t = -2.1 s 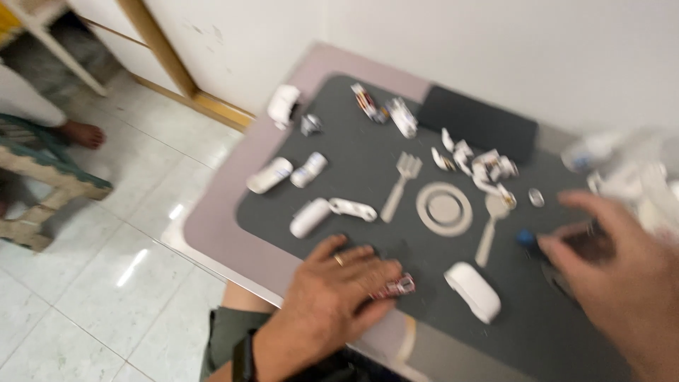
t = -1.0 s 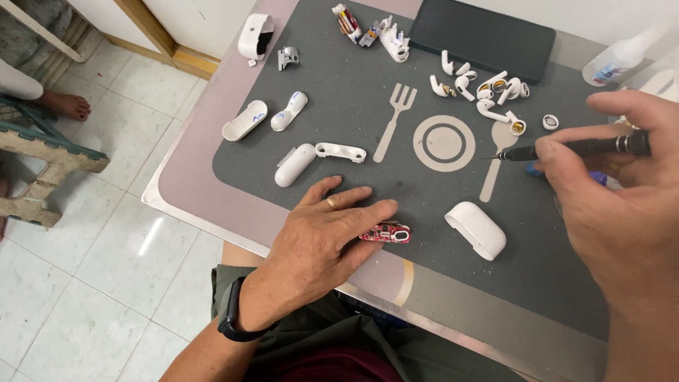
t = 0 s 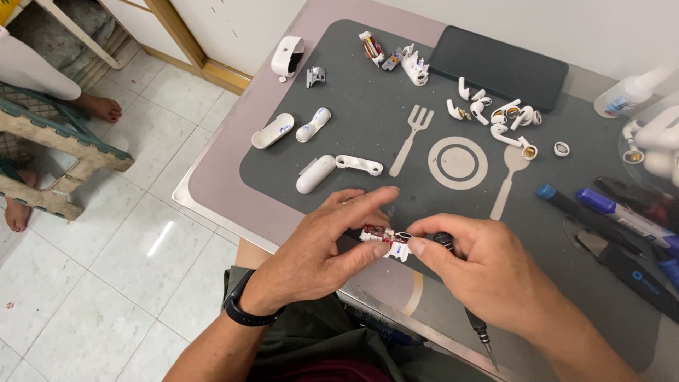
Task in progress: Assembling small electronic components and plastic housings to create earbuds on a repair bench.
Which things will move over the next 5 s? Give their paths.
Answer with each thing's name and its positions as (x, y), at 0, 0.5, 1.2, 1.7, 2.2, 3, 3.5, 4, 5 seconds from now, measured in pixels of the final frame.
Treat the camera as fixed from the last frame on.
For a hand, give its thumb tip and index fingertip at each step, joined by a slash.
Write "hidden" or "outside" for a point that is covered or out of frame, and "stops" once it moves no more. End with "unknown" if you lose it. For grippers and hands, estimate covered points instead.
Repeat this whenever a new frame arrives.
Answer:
black precision screwdriver: (468, 302) (469, 299) (538, 248) (535, 235) (552, 255) (563, 205) (563, 205) (565, 205) (584, 188)
red circuit board assembly with battery: (372, 48) (372, 48) (372, 48) (387, 58) (495, 165) (496, 163) (494, 164) (493, 165) (352, 74)
left hand: (385, 246)/(397, 192) (387, 245)/(398, 192) (351, 65)/(381, 32) (376, 64)/(391, 66) (487, 165)/(507, 166) (484, 166)/(506, 138) (490, 165)/(502, 151) (486, 173)/(501, 134) (383, 137)/(373, 139)
right hand: (413, 242)/(406, 246) (417, 244)/(405, 246) (519, 177)/(504, 167) (533, 172)/(523, 149) (529, 169)/(507, 162) (505, 187)/(519, 162) (505, 187)/(519, 163) (503, 188)/(518, 165) (563, 157)/(568, 150)

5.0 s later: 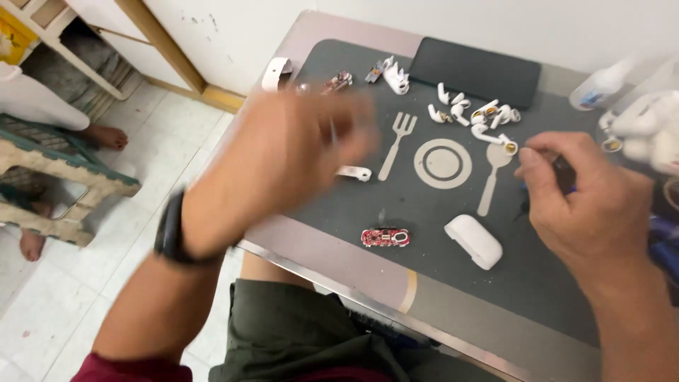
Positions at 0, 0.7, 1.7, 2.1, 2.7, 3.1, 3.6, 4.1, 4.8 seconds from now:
black precision screwdriver: (554, 175) (552, 178) (523, 253) hidden hidden hidden hidden hidden hidden
red circuit board assembly with oval ring: (385, 238) (380, 237) (385, 248) (385, 248) (384, 228) (372, 214) (376, 218) (384, 232) (382, 232)
white charging case body shell: (473, 241) (473, 241) (473, 241) (466, 235) (446, 232) (436, 226) (436, 226) (447, 222) (447, 221)
white insert with two dark holes: (353, 172) (353, 172) (353, 172) (350, 190) (343, 204) stops
left hand: (358, 141)/(348, 144) (380, 246)/(379, 224) (330, 192)/(334, 158) (348, 199)/(352, 187) (377, 242)/(381, 217) (358, 228)/(370, 204) (372, 245)/(372, 205) (384, 250)/(384, 226) (380, 250)/(383, 224)
right hand: (532, 149)/(536, 141) (529, 169)/(535, 118) (494, 201)/(502, 189) (467, 248)/(457, 224) (442, 252)/(431, 208) (430, 240)/(425, 203) (435, 222)/(421, 199) (453, 216)/(426, 195) (459, 221)/(430, 196)

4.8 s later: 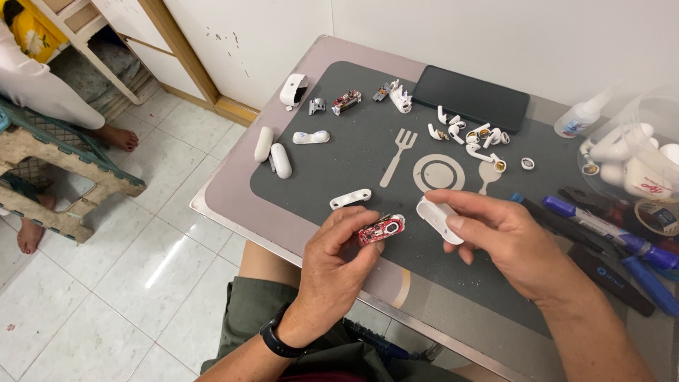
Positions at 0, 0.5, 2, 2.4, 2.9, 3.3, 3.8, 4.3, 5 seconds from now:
red circuit board assembly with oval ring: (381, 229) (382, 231) (386, 231) (381, 229) (384, 227) (381, 227) (381, 229) (327, 216) (321, 205)
white charging case body shell: (439, 221) (439, 217) (431, 223) (427, 225) (426, 225) (425, 225) (424, 228) (448, 248) (461, 259)
left hand: (379, 241)/(382, 218) (380, 242)/(383, 219) (384, 244)/(384, 218) (379, 240)/(380, 221) (383, 242)/(384, 221) (379, 241)/(377, 218) (375, 244)/(378, 224) (319, 229)/(320, 208) (302, 210)/(315, 202)
right hand: (451, 220)/(426, 198) (451, 224)/(428, 197) (440, 227)/(420, 198) (437, 227)/(419, 200) (437, 227)/(417, 199) (437, 229)/(417, 201) (435, 230)/(421, 195) (446, 250)/(441, 222) (443, 259)/(441, 226)

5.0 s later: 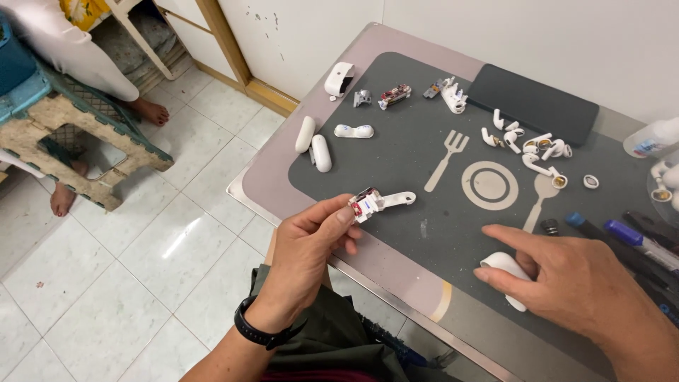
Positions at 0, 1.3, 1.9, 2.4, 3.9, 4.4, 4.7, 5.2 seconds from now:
red circuit board assembly with oval ring: (365, 205) (472, 269) (533, 206) (640, 172) (599, 183) (595, 181) (592, 182) (587, 186)
white insert with two dark holes: (395, 199) (395, 199) (399, 202) (393, 211) (431, 234) (420, 225) (420, 219) (395, 198)
left hand: (350, 210)/(361, 201) (451, 268)/(455, 247) (397, 212)/(403, 204) (390, 220)/(396, 192) (421, 242)/(430, 227) (407, 231)/(421, 217) (409, 230)/(424, 217) (382, 202)/(394, 191)
right hand: (489, 274)/(488, 238) (484, 294)/(474, 248) (540, 220)/(522, 190) (640, 188)/(633, 160) (603, 197)/(585, 169) (602, 190)/(592, 166) (602, 191)/(587, 168) (588, 195)/(582, 172)

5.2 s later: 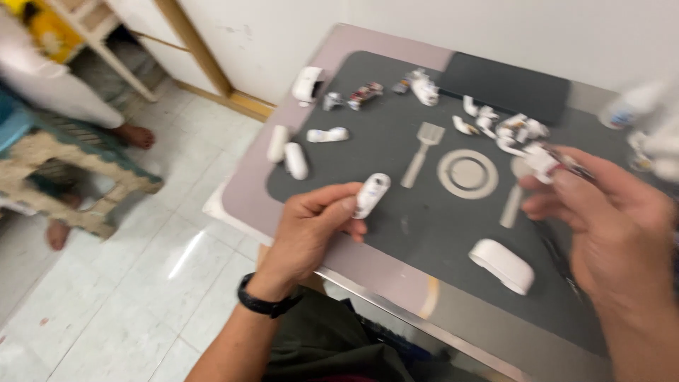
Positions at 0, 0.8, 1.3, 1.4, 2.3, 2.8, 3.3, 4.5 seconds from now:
red circuit board assembly with oval ring: (555, 163) (549, 168) (616, 142) (606, 144) (563, 156) (567, 159) (562, 158) (559, 159)
white insert with two dark holes: (370, 196) (364, 196) (377, 200) (389, 205) (402, 227) stops
white case lid with metal hinge: (296, 160) (296, 160) (296, 160) (296, 160) (296, 160) (296, 160) (296, 160) (306, 186)
white lid shell with blue writing: (277, 143) (277, 143) (277, 143) (277, 143) (275, 140) (267, 148) hidden (262, 154)
left hand: (354, 202)/(367, 190) (351, 202)/(363, 189) (369, 217)/(368, 216) (378, 224)/(379, 219) (268, 151)/(273, 161) (267, 164)/(253, 135) (275, 144)/(265, 146) (293, 178)/(310, 166)
right hand: (556, 173)/(549, 149) (534, 187)/(556, 149) (606, 160)/(616, 127) (596, 163)/(610, 130) (564, 171)/(566, 141) (562, 173)/(576, 142) (561, 171)/(560, 144) (563, 169)/(561, 144)

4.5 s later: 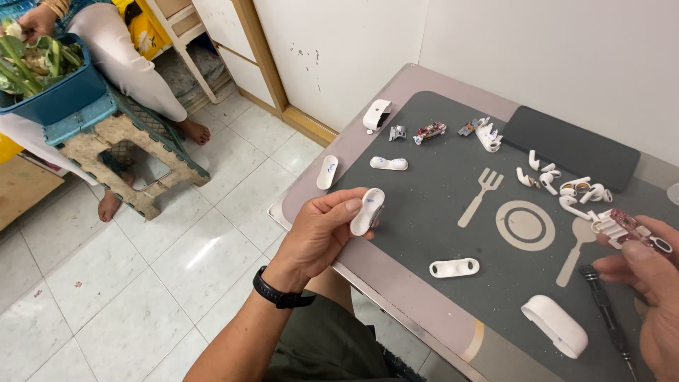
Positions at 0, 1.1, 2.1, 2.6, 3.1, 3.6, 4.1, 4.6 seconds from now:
red circuit board assembly with oval ring: (628, 231) (629, 237) (586, 245) (550, 256) (536, 280) stops
white case lid with metal hinge: (367, 211) (454, 230) (454, 230) (454, 238) (459, 236) (493, 274) (491, 267) (481, 259)
left hand: (359, 202)/(374, 193) (441, 222)/(447, 220) (442, 249)/(445, 211) (442, 240)/(451, 230) (447, 251)/(456, 234) (482, 290)/(483, 260) (474, 279)/(474, 268) (468, 270)/(480, 266)
right hand: (632, 242)/(630, 216) (635, 248)/(641, 220) (595, 251)/(589, 229) (551, 267)/(552, 243) (522, 285)/(530, 253) (507, 285)/(509, 281) (529, 285)/(533, 270) (533, 287)/(534, 264)

